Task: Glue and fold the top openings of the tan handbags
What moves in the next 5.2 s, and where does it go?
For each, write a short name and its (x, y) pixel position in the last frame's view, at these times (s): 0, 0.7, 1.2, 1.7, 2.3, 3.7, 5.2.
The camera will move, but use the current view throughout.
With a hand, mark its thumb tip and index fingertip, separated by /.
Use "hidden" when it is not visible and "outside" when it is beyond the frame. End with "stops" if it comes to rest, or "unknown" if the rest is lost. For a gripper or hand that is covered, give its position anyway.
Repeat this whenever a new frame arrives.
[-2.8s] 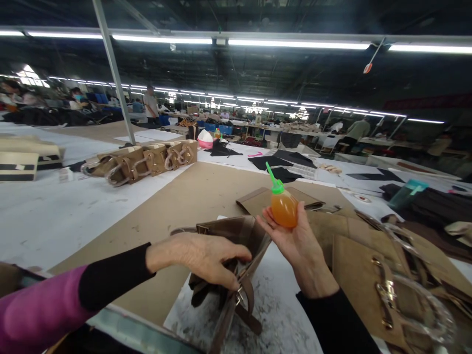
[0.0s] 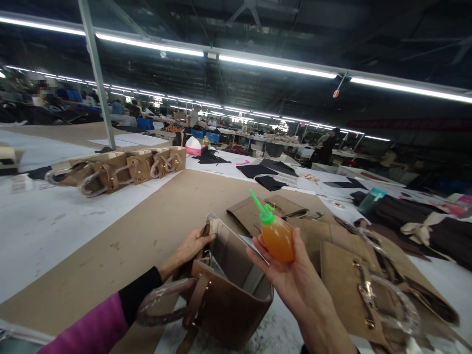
tan handbag: (227, 287) (210, 306) (212, 303) (210, 306) (213, 304) (212, 301) (215, 262)
amber glue bottle with green nozzle: (277, 237) (352, 298) (334, 285) (326, 284) (327, 284) (317, 307) (305, 306)
left hand: (218, 237)/(216, 237) (238, 248)/(240, 247) (243, 254)/(246, 244) (243, 258)/(245, 250) (244, 256)/(246, 252) (242, 257)/(245, 255) (236, 240)/(240, 239)
right hand: (294, 228)/(273, 230) (364, 300)/(352, 279) (334, 296)/(344, 266) (326, 292)/(332, 268) (327, 292)/(335, 269) (320, 315)/(321, 286) (311, 304)/(308, 292)

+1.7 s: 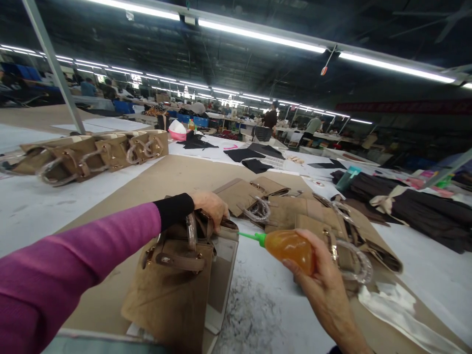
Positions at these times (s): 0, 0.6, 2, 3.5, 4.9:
tan handbag: (183, 279) (185, 277) (186, 275) (186, 239) (192, 276)
amber glue bottle with green nozzle: (289, 249) (291, 249) (283, 270) (274, 271) (257, 264)
left hand: (218, 234)/(221, 227) (219, 232)/(221, 228) (219, 233)/(222, 231) (208, 217)/(214, 216) (195, 261)/(203, 252)
right hand: (288, 256)/(296, 234) (290, 256)/(300, 235) (283, 276)/(289, 252) (278, 268)/(279, 259) (258, 260)/(260, 253)

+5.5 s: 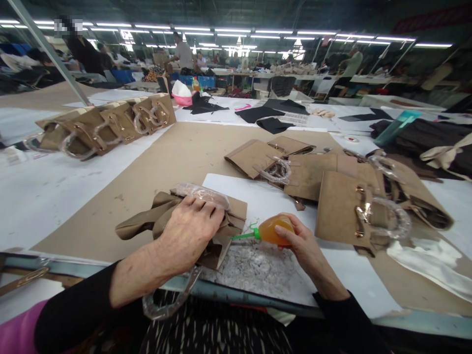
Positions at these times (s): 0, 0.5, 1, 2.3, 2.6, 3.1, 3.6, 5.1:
tan handbag: (210, 234) (208, 236) (207, 237) (207, 237) (207, 237) (207, 235) (205, 231) (194, 212)
amber glue bottle with green nozzle: (275, 230) (273, 231) (272, 249) (275, 261) (279, 261) (271, 270) (274, 233) hidden
left hand: (210, 220)/(217, 213) (209, 220)/(216, 216) (211, 222)/(218, 217) (210, 221)/(218, 216) (210, 219)/(218, 214) (211, 217)/(218, 212) (207, 212)/(217, 207) (204, 184)/(209, 187)
right hand: (277, 226)/(276, 218) (275, 227)/(276, 220) (274, 243)/(273, 235) (279, 253)/(274, 247) (281, 254)/(277, 247) (275, 264)/(275, 252) (273, 231)/(282, 222) unknown

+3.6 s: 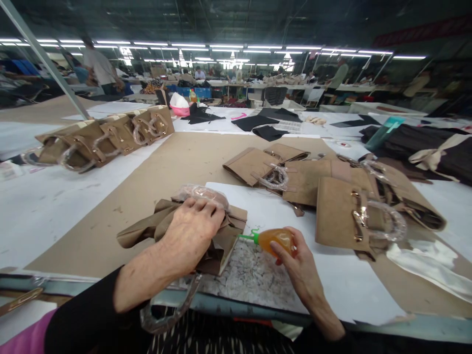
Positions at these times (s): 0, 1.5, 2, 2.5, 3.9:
tan handbag: (208, 242) (196, 222) (196, 172) (214, 232) (232, 218)
amber glue bottle with green nozzle: (275, 241) hidden (454, 265) (388, 252) (285, 176)
left hand: (209, 222)/(218, 217) (205, 195)/(210, 197) (230, 193)/(239, 189) (261, 293)/(266, 299) unknown

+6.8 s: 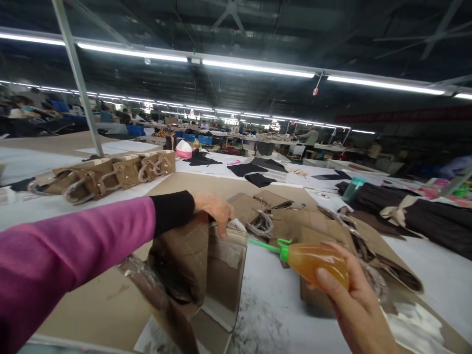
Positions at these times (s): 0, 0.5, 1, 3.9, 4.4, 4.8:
amber glue bottle with green nozzle: (316, 265) (299, 261) (299, 270) (279, 332) (276, 351) (285, 305)
right hand: (317, 268)/(322, 246) (300, 266)/(310, 244) (300, 275)/(308, 252) (279, 338)/(281, 310) (276, 352)/(277, 322) (288, 299)/(287, 291)

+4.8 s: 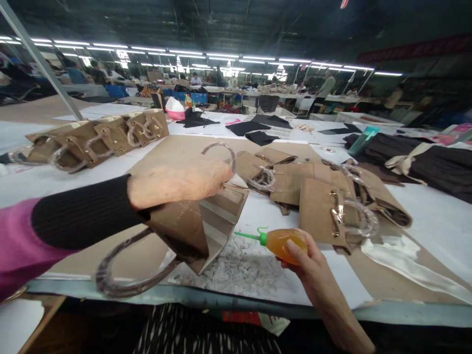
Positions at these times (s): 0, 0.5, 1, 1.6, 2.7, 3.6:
amber glue bottle with green nozzle: (285, 244) (265, 228) (267, 233) (260, 244) (249, 267) (255, 270)
right hand: (289, 239)/(288, 233) (262, 228)/(272, 217) (264, 232)/(272, 223) (259, 241)/(264, 232) (248, 266)/(252, 252) (254, 264)/(255, 260)

